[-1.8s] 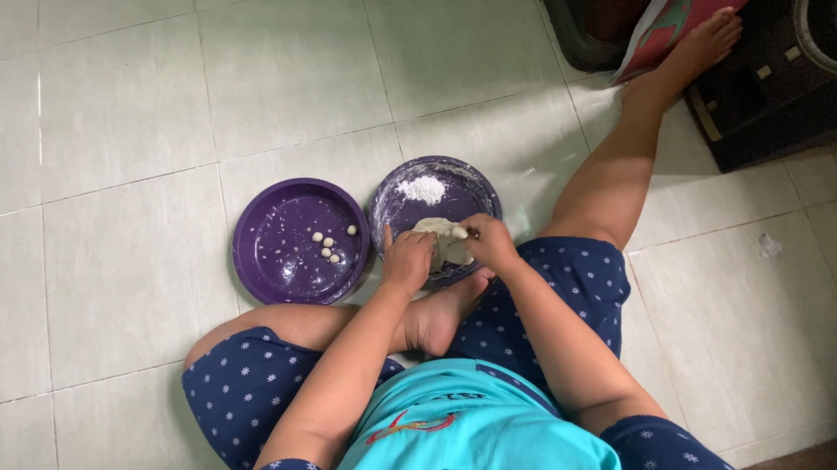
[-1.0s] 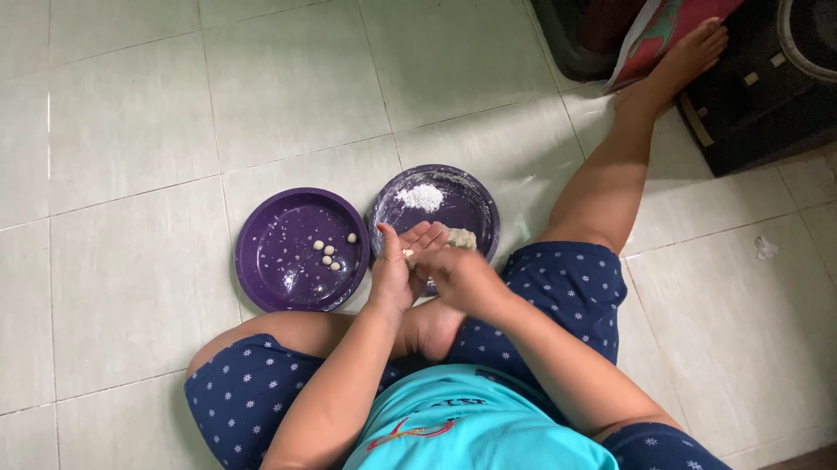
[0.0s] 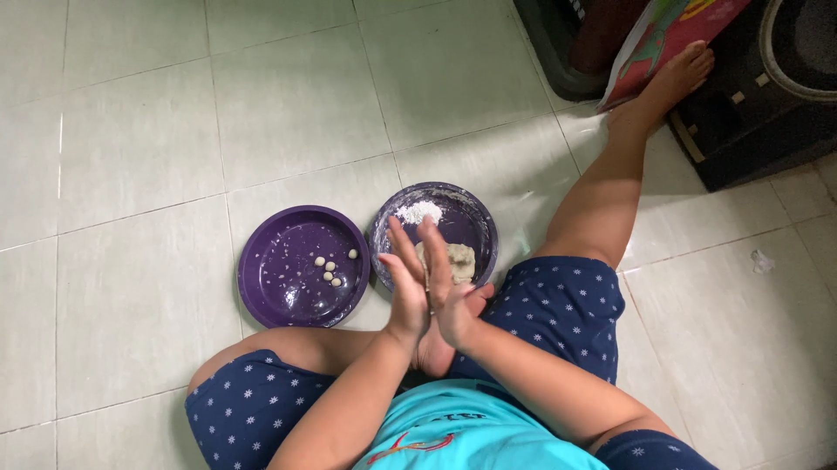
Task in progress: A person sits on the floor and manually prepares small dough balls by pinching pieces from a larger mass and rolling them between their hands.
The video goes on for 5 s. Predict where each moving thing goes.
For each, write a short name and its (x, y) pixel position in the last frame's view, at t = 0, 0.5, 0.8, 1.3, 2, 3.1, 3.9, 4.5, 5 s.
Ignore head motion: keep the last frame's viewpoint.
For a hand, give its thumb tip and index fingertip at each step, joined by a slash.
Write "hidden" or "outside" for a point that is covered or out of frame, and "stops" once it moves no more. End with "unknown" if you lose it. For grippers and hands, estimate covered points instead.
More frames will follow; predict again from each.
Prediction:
small dough ball: hidden hidden hidden hidden (432, 281) (422, 257) (438, 285) (452, 264) (429, 266)
left hand: (385, 255)/(397, 214) (385, 254)/(396, 219) (388, 258)/(404, 217) (386, 261)/(401, 219) (381, 259)/(395, 219) (432, 258)/(434, 244) (444, 286)/(433, 275) (426, 274)/(427, 256) (387, 242)/(408, 228)
right hand: (478, 253)/(442, 207) (474, 263)/(426, 206) (474, 256)/(432, 209) (458, 283)/(417, 228) (486, 248)/(435, 197) (426, 275)/(420, 250) (435, 290)/(434, 281) (452, 265)/(452, 257) (430, 272)/(429, 262)

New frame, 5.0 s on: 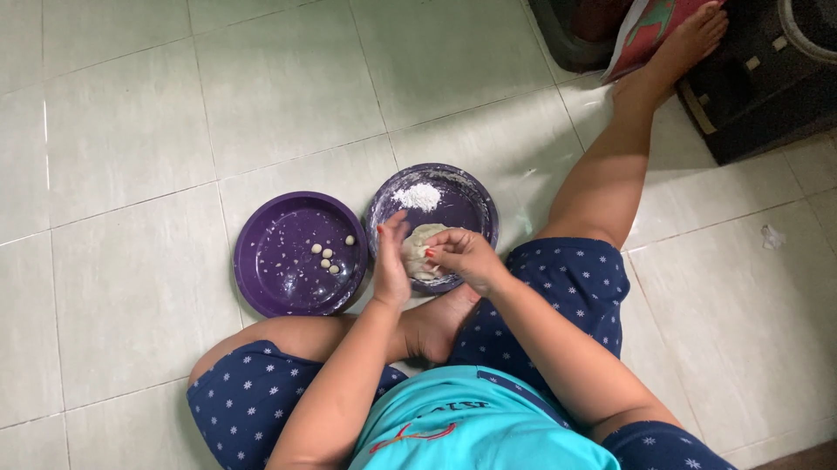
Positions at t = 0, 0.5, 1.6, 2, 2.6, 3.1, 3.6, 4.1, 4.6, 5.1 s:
small dough ball: (425, 251) (402, 239) (429, 271) hidden hidden hidden hidden hidden hidden hidden
left hand: (381, 227)/(403, 212) (374, 214)/(415, 197) (379, 248)/(401, 202) (391, 245)/(402, 207) (386, 245)/(393, 210) (380, 248)/(393, 206) (370, 239)/(383, 200) (383, 247)/(394, 210) (380, 250)/(397, 206) (361, 241)/(377, 198)
right hand: (427, 257)/(425, 246) (448, 215)/(409, 226) (467, 216)/(436, 184) (459, 254)/(421, 200) (480, 224)/(444, 179) (460, 228)/(433, 191) (467, 240)/(430, 191) (477, 231)/(440, 179) (468, 229)/(438, 185) unknown

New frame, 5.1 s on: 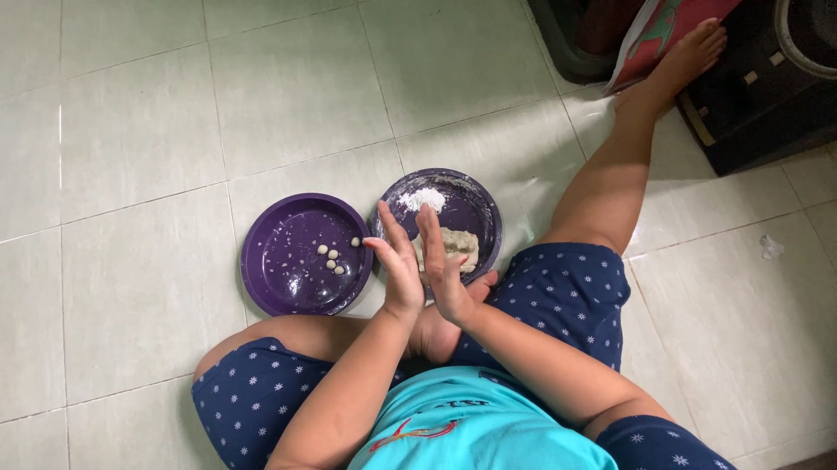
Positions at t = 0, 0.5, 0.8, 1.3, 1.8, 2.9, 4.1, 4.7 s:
small dough ball: hidden hidden hidden (427, 274) (354, 242) (279, 219) stops
small dough ball: hidden hidden hidden hidden hidden (424, 251) (415, 266) (412, 261)
left hand: (370, 241)/(385, 200) (384, 250)/(394, 213) (389, 253)/(406, 209) (386, 236)/(427, 227) (333, 244)/(338, 243) (410, 269)/(413, 253) (372, 223)/(435, 218) (376, 218)/(418, 206)

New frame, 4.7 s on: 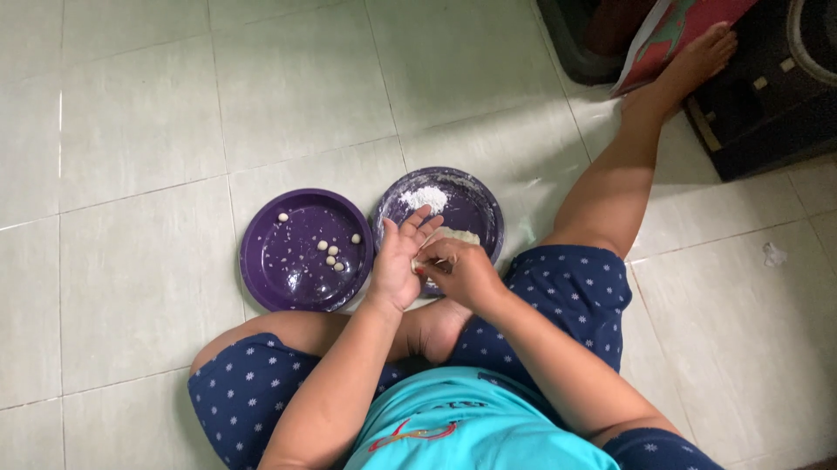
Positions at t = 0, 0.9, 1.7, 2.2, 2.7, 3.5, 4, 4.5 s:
small dough ball: (417, 264) (431, 262) (395, 259) (415, 262) (441, 267) hidden hidden hidden
left hand: (382, 219)/(425, 208) (433, 261)/(430, 256) (401, 247)/(410, 231) (392, 229)/(410, 203) (396, 240)/(414, 204) (369, 236)/(392, 195) (388, 248)/(405, 202) (385, 249)/(404, 202)
right hand: (422, 265)/(419, 253) (439, 264)/(440, 257) (455, 241)/(447, 224) (464, 246)/(426, 201) (493, 222)/(464, 173) (474, 241)/(449, 192) (468, 253)/(442, 194) (488, 239)/(464, 185)

